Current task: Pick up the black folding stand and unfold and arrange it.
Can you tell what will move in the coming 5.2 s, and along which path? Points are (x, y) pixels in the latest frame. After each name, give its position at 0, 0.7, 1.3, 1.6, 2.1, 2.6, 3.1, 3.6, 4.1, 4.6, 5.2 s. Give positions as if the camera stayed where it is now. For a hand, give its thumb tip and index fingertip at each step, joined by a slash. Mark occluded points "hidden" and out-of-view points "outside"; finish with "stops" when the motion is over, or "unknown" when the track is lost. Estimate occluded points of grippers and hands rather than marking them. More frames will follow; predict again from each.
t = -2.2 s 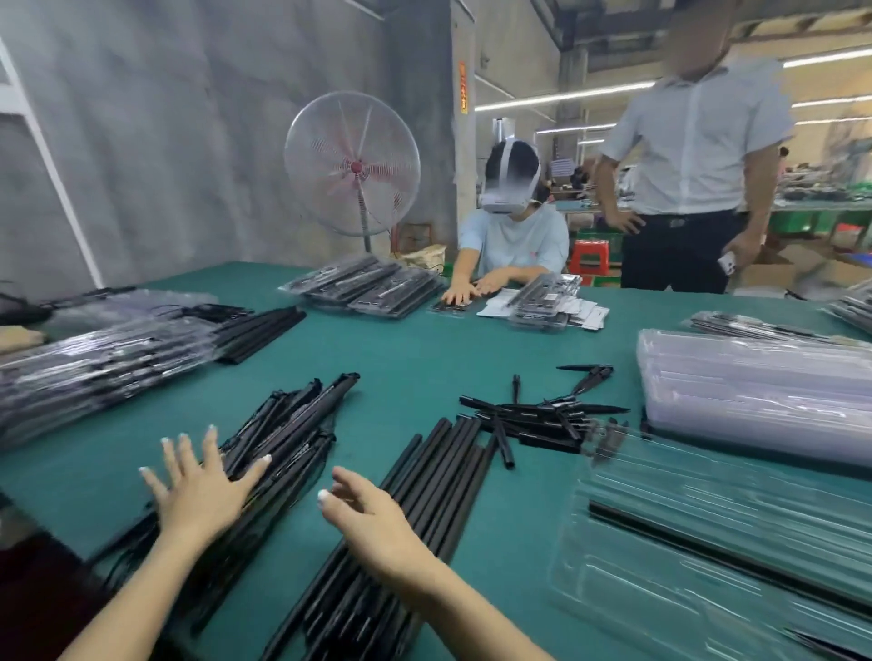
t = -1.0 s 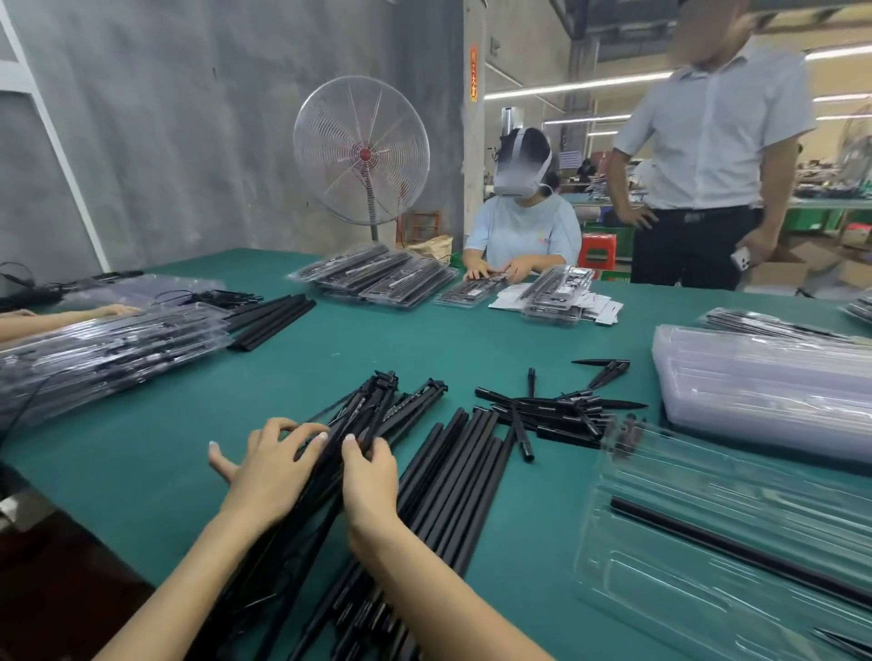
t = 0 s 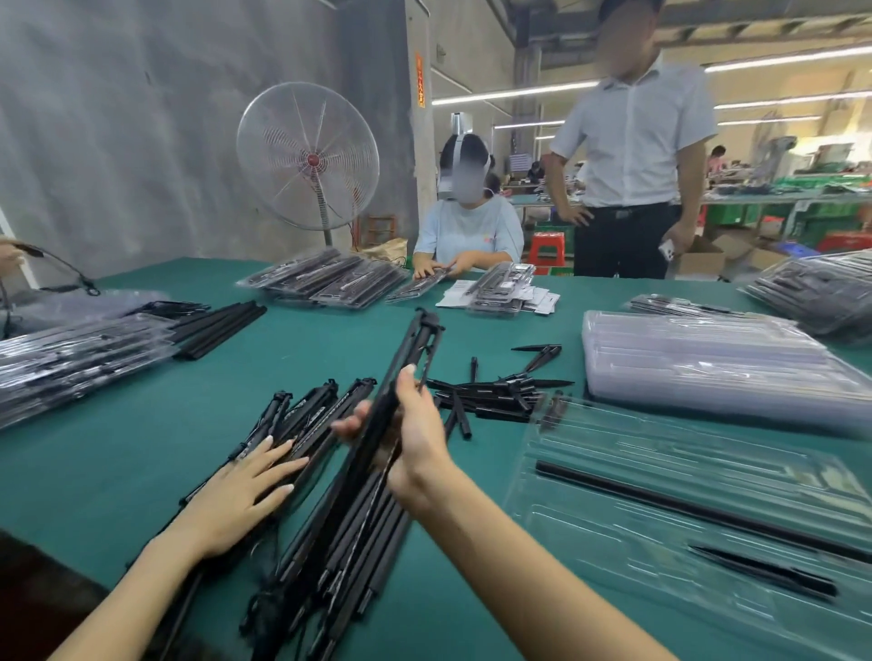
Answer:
black folding lamp stand with cable: (352, 477) (431, 489) (829, 363) (870, 374) (870, 302) (722, 413) (696, 462) (709, 465) (725, 459) (675, 450) (702, 477)
left hand: (298, 483)/(310, 450) (349, 403)/(368, 407) outside outside outside/(849, 397) outside/(848, 402) (848, 469)/(810, 445) (857, 485)/(848, 485) (871, 491)/(823, 444) (795, 458)/(735, 444) (843, 496)/(831, 470)
right hand: (400, 365)/(375, 390) (409, 318)/(394, 354) (776, 157)/(756, 204) outside/(792, 281) unknown

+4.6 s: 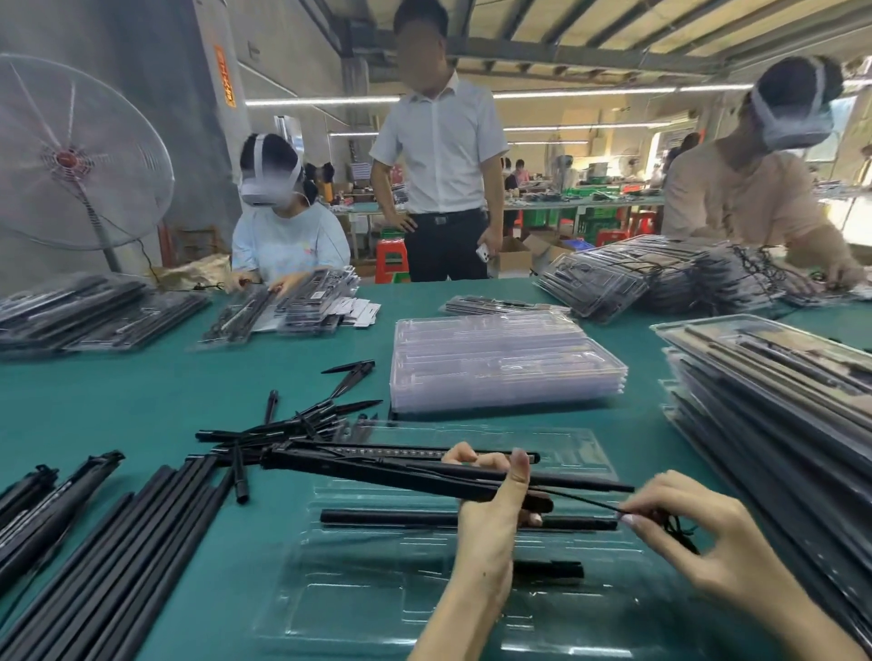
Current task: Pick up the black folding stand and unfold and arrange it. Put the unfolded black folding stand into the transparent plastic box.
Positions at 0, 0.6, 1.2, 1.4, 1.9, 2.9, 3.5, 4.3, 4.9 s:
black folding lamp stand with cable: (436, 473) (460, 498) (474, 523) (471, 522) (477, 531) (473, 555) (473, 553) (461, 554) (465, 552)
left hand: (530, 459)/(490, 452) (566, 488)/(557, 464) (537, 511)/(547, 509) (513, 557)/(523, 528) (371, 517)/(391, 478) (371, 531)/(389, 486) (368, 527)/(412, 505) (428, 553)/(458, 520) (622, 605)/(645, 593)
right hand: (624, 518)/(622, 520) (625, 492)/(646, 472) (616, 511)/(636, 499) (614, 511)/(636, 495) (596, 544)/(623, 523) (597, 568)/(612, 549) (582, 548)/(616, 546) (598, 562)/(650, 569) (640, 584)/(671, 552)

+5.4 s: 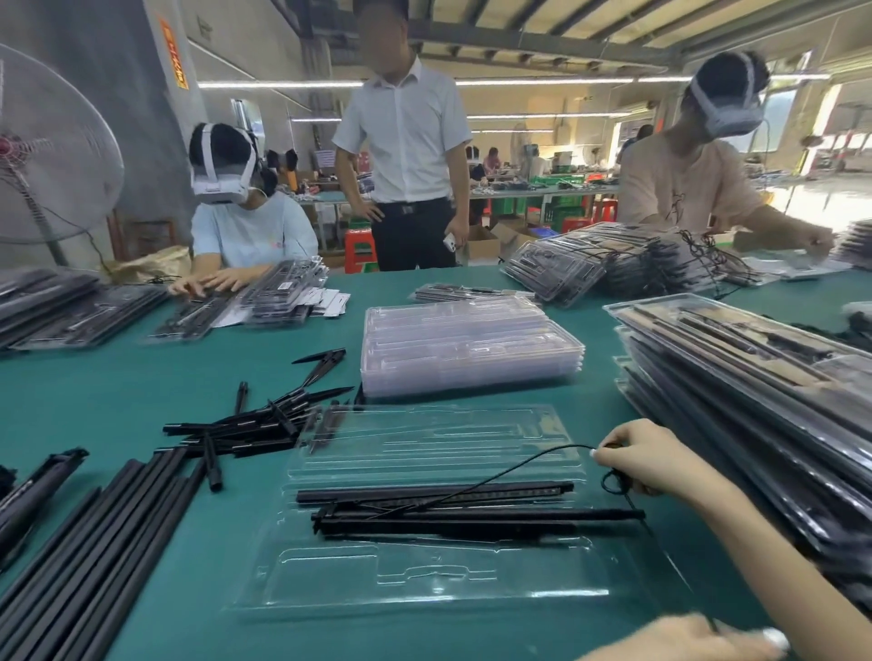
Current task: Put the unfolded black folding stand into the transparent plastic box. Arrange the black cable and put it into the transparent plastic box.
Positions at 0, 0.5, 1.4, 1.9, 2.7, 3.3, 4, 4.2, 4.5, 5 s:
black folding lamp stand with cable: (470, 518) (466, 516) (460, 509) (460, 515) (462, 516) (461, 515) (463, 517) (453, 514) (454, 513) (445, 521)
right hand: (599, 456)/(607, 472) (600, 485)/(599, 488) (591, 496)/(601, 494) (590, 494)/(600, 494) (585, 477)/(595, 488) (588, 472)/(594, 483) (592, 459)/(597, 470) (578, 461)/(587, 477) (557, 475)/(564, 480) (570, 480)/(573, 481)

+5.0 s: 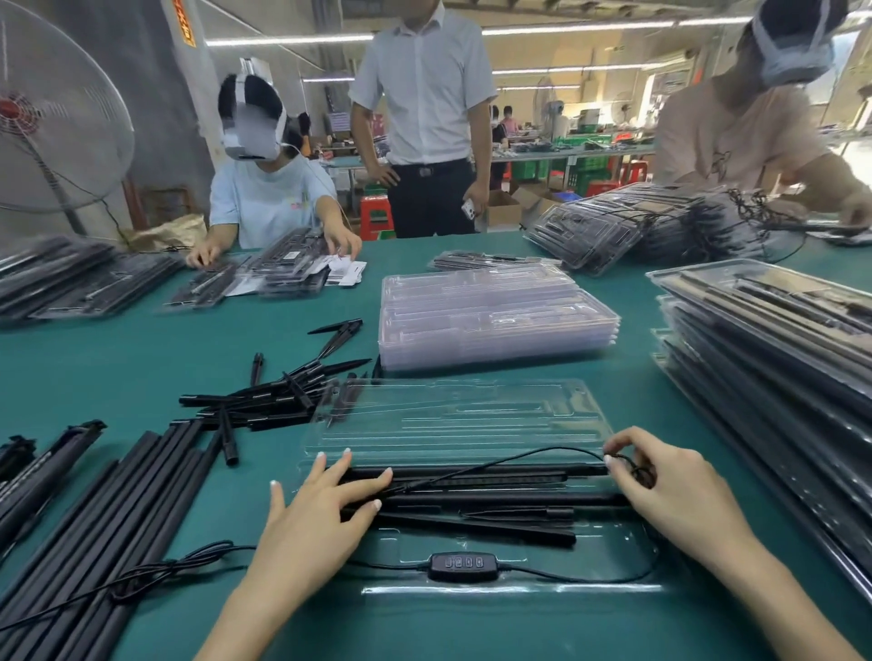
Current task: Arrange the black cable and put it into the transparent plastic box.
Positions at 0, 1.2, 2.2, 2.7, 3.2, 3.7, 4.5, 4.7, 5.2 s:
black folding lamp stand with cable: (470, 504) (451, 504) (454, 502) (453, 507) (454, 505) (456, 505) (446, 505) (448, 504) (453, 502)
left hand: (377, 485)/(393, 454) (358, 474)/(352, 400) (411, 496)/(436, 496) (447, 514)/(476, 481) (468, 539)/(480, 491) (463, 531)/(497, 508) stops
right hand: (607, 464)/(611, 465) (641, 490)/(601, 480) (741, 500)/(649, 511) (697, 509)/(655, 504) (666, 499)/(657, 500) (673, 522)/(650, 486) (617, 506)/(583, 470) (611, 499)/(581, 465) (695, 460)/(645, 467)

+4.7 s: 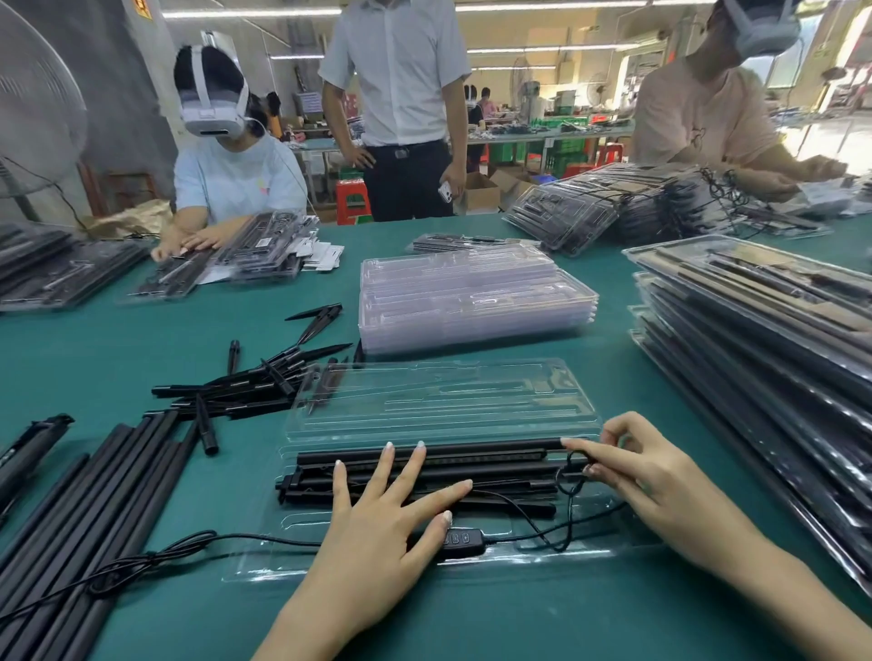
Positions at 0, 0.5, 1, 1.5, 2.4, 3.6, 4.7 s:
left hand: (447, 509)/(479, 483) (445, 509)/(478, 482) (451, 506)/(486, 475) (456, 495)/(479, 451) (500, 481)/(513, 441) (511, 474)/(524, 440) (515, 476)/(523, 441)
right hand: (592, 470)/(562, 439) (671, 429)/(623, 438) (682, 456)/(648, 470) (690, 482)/(650, 486) (685, 480)/(649, 483) (673, 488)/(641, 474) (563, 526)/(535, 533)

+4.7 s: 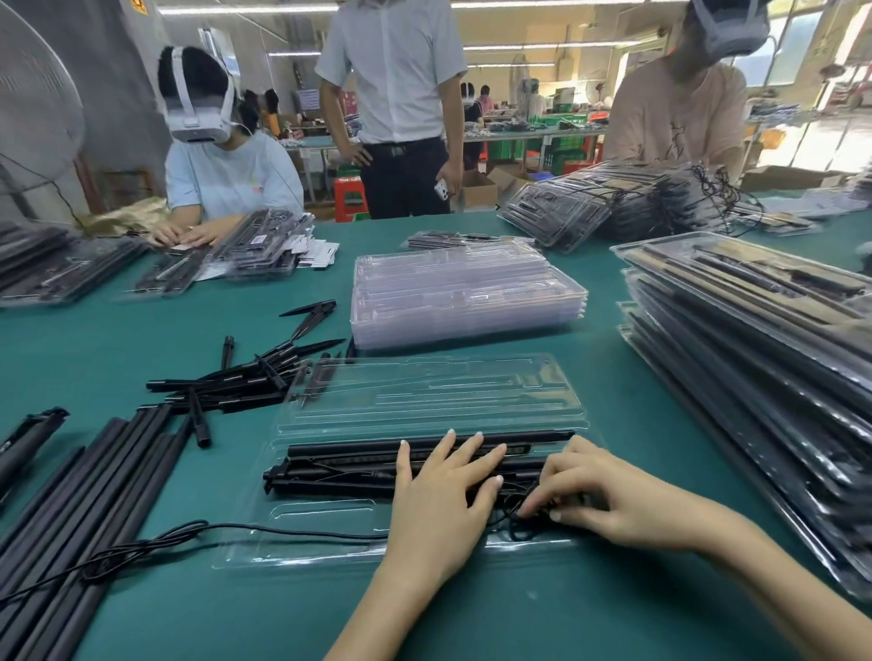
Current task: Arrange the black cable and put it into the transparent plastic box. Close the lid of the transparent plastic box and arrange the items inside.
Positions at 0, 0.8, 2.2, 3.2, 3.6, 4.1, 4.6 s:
left hand: (498, 467)/(508, 434) (524, 480)/(511, 437) (538, 489)/(507, 425) unknown
right hand: (544, 515)/(516, 521) (562, 527)/(530, 511) (576, 526)/(552, 512) unknown

